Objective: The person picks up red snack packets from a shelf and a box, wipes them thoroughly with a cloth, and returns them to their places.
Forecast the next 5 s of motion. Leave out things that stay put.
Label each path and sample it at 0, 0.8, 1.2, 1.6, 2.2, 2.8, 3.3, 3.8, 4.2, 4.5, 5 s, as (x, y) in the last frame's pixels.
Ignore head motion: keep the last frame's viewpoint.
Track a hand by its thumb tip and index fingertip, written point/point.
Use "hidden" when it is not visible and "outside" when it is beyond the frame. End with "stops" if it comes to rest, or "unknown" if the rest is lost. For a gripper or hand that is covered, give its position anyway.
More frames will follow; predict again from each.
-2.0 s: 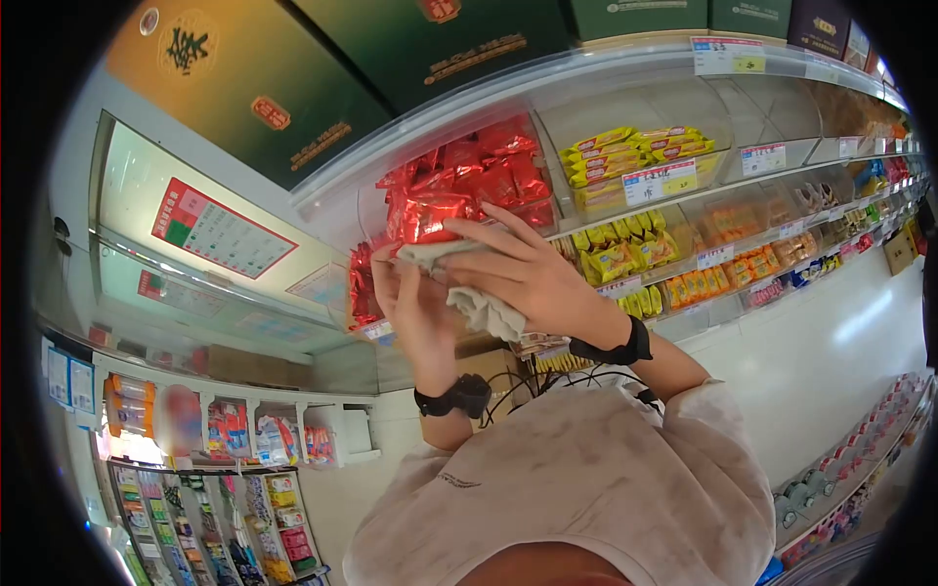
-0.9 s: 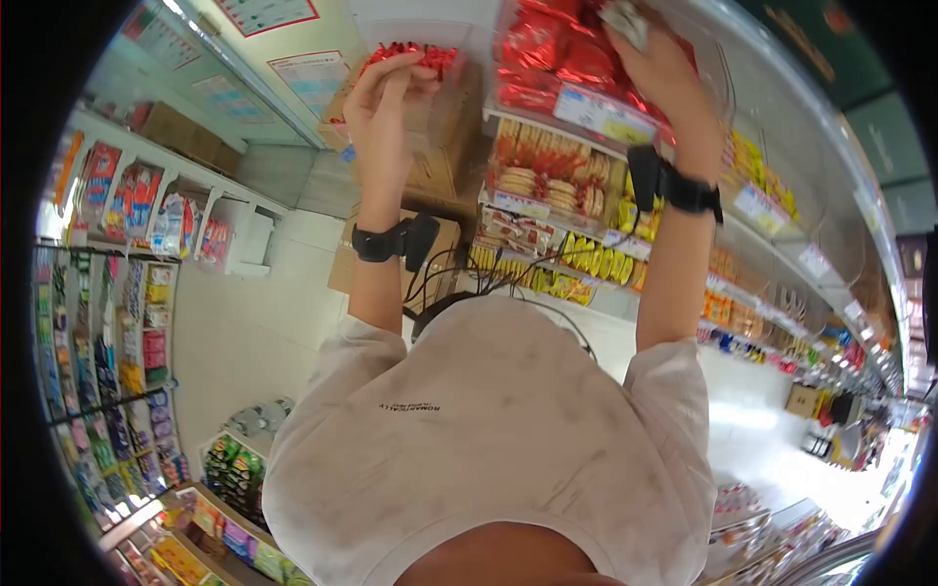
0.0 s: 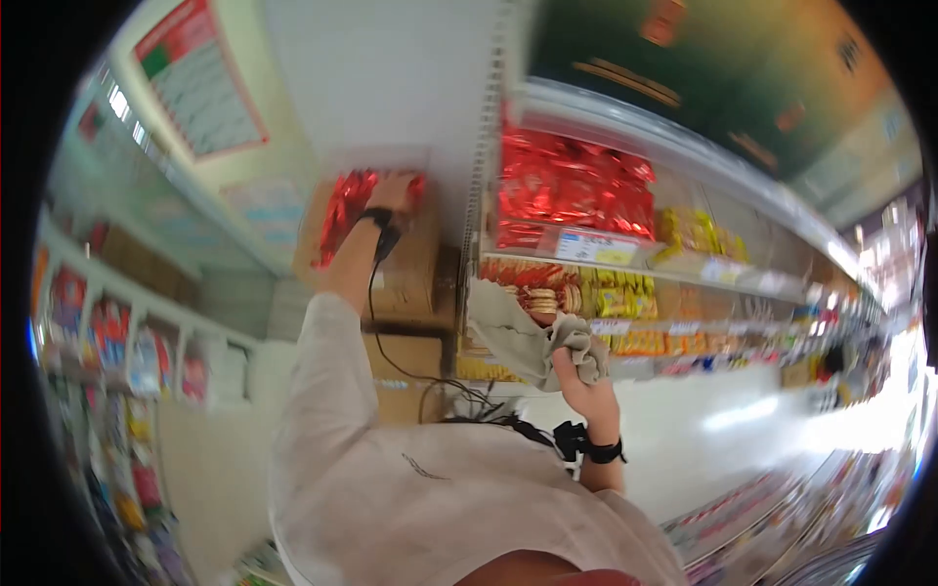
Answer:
grey cleaning cloth: (535, 340) (540, 346) (541, 329) (485, 329) (402, 295) (417, 335) (421, 332) (443, 360) (471, 330) (467, 345) (474, 321)
red foil snack packet: hidden hidden hidden hidden (378, 300) (380, 309) (396, 302) (417, 305) (417, 302) (440, 308) (448, 281)
left hand: (407, 200)/(415, 175) (415, 204)/(424, 192) (403, 241)/(392, 221) (373, 249)/(361, 233) (373, 314)/(368, 293) (367, 314)/(365, 302) (381, 305)/(393, 292) (408, 322)/(407, 296) (409, 310)/(401, 285) (452, 323)/(420, 281) (450, 320)/(440, 293)
right hand: (550, 350)/(554, 347) (550, 362)/(556, 336) (548, 348)/(552, 331) (497, 330)/(492, 317) (411, 313)/(409, 272) (411, 321)/(410, 310) (434, 319)/(434, 291) (443, 326)/(450, 322) (495, 304)/(487, 287) (476, 310)/(472, 298) (498, 302)/(475, 294)

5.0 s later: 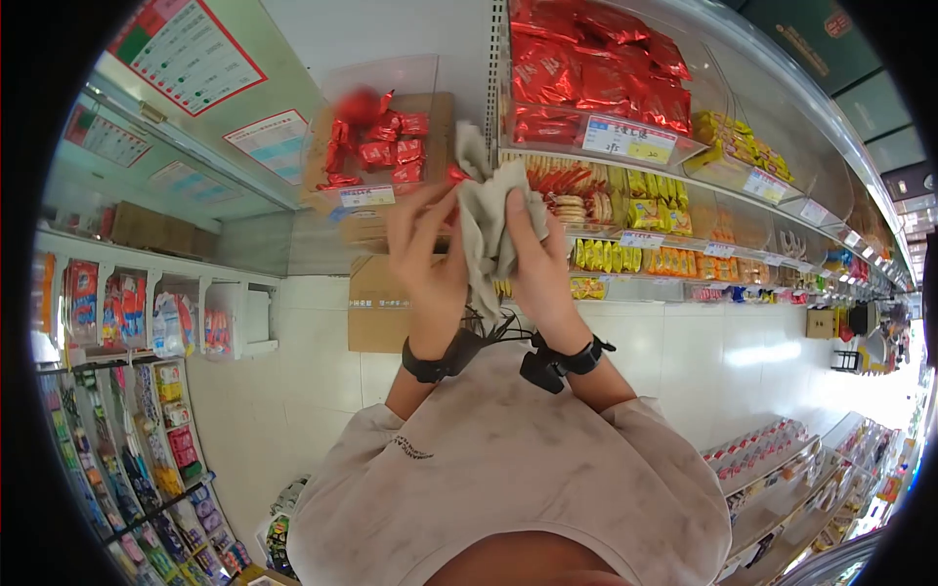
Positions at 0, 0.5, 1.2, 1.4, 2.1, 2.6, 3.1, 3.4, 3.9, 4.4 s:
grey cleaning cloth: (490, 220) (513, 237) (499, 256) (506, 248) (578, 214) (592, 242) (678, 238) (758, 243) (735, 239) (775, 176)
red foil snack packet: (457, 176) (499, 200) (491, 224) (480, 215) (477, 222) (534, 221) (646, 236) (662, 206) (717, 211) (690, 84)
left hand: (462, 220)/(448, 188) (491, 226)/(486, 193) (482, 230)/(491, 219) (481, 228)/(495, 220) (459, 218)/(454, 189) (530, 233)/(520, 200) (639, 242)/(642, 195) (648, 218)/(649, 162) (704, 216)/(718, 195) (684, 93)/(667, 56)
right hand: (517, 197)/(491, 191) (532, 196)/(514, 181) (505, 245)/(498, 211) (506, 240)/(501, 210) (611, 212)/(622, 196) (574, 227)/(568, 212) (665, 239)/(664, 222) (753, 237)/(751, 219) (732, 261)/(743, 214) (757, 192)/(791, 150)

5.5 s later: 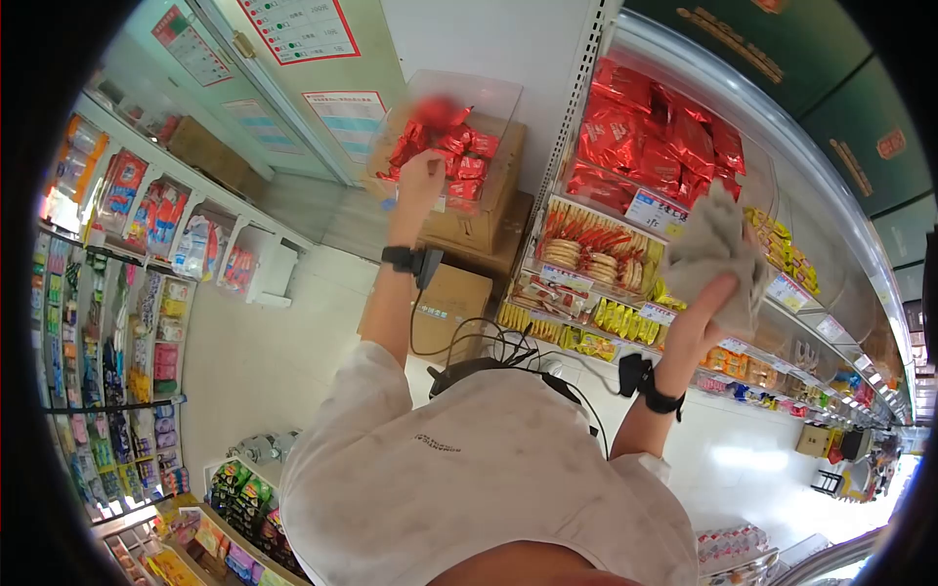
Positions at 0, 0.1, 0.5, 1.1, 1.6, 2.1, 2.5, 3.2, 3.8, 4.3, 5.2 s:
grey cleaning cloth: (715, 261) (689, 285) (572, 284) (471, 248) (461, 234) (521, 243) (554, 243) (588, 262) (591, 272) (575, 265) (533, 265)
red foil snack packet: hidden hidden hidden (437, 226) (442, 219) (478, 235) (498, 240) (505, 240) (556, 249) (527, 238) (511, 247)
left hand: (444, 162)/(439, 156) (455, 172)/(448, 162) (459, 170)/(446, 158) (432, 235)/(422, 209) (426, 213)/(455, 220) (455, 212)/(482, 225) (486, 222)/(492, 222) (494, 214)/(502, 218) (538, 250)/(537, 232) (531, 257)/(523, 219) (500, 214)/(529, 217)
right hand: (723, 264)/(740, 225) (710, 294)/(718, 240) (585, 275)/(588, 260) (448, 246)/(452, 237) (452, 254)/(464, 201) (508, 233)/(505, 229) (535, 244)/(542, 229) (578, 252)/(571, 244) (599, 251)/(589, 246) (577, 261)/(567, 255) (515, 279)/(525, 231)

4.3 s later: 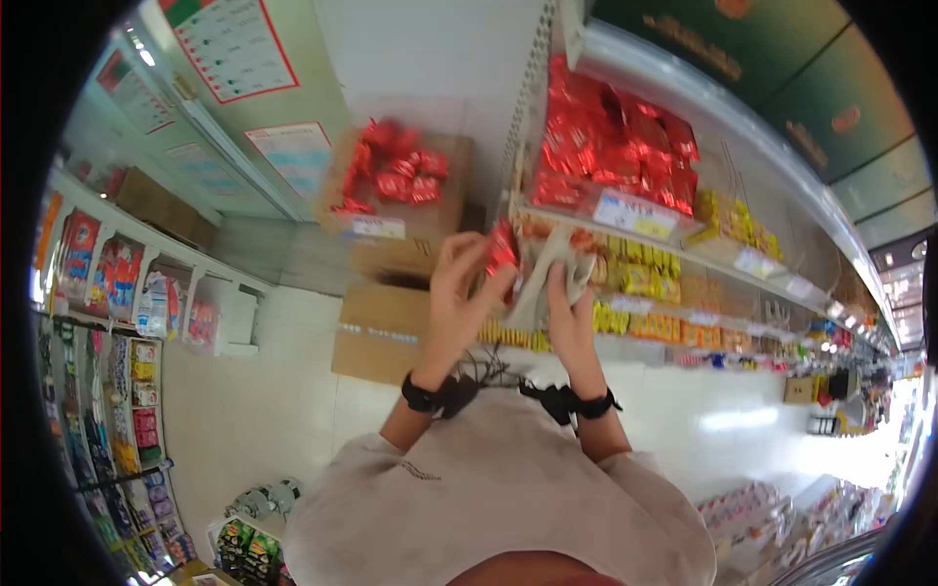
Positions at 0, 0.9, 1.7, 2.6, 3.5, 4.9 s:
grey cleaning cloth: (550, 274) (512, 280) (548, 280) (581, 272) (645, 278) (671, 286)
red foil snack packet: (501, 255) (486, 267) (496, 267) (504, 291) (586, 233) hidden
left hand: (508, 273)/(494, 237) (470, 234)/(498, 233) (495, 266)/(495, 248) (493, 282)/(493, 271) (564, 265)/(558, 222) (457, 161)/(470, 192)
right hand: (552, 269)/(540, 265) (496, 298)/(499, 248) (534, 262)/(530, 264) (569, 264)/(564, 250) (608, 264)/(619, 251) (674, 274)/(695, 250)

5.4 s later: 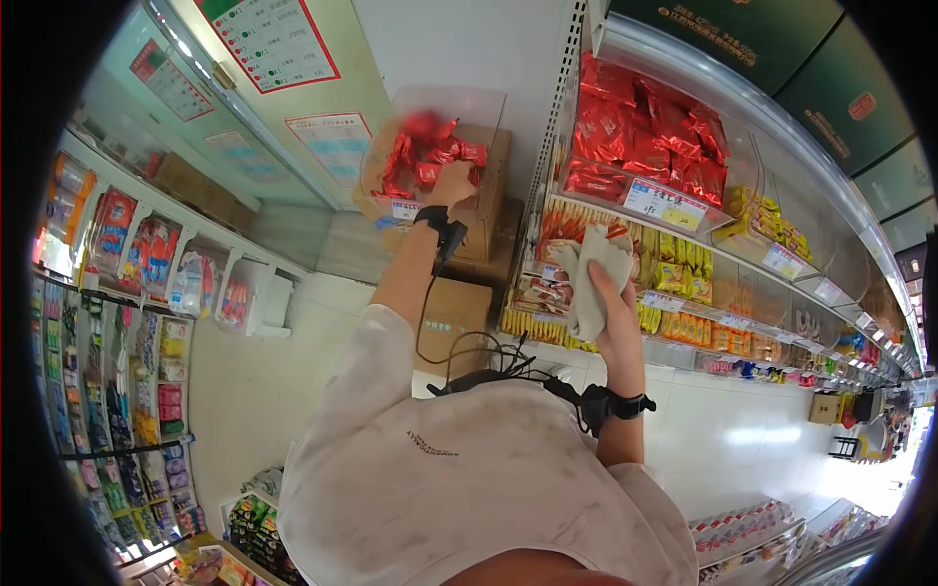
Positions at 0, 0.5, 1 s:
grey cleaning cloth: (599, 278) (583, 283) (520, 254)
red foil snack packet: (471, 176) (465, 155) (485, 238)
left hand: (472, 187)/(473, 168) (461, 173)/(444, 159) (464, 252)/(463, 220)
right hand: (595, 265)/(586, 252) (580, 271)/(573, 263) (499, 249)/(495, 244)

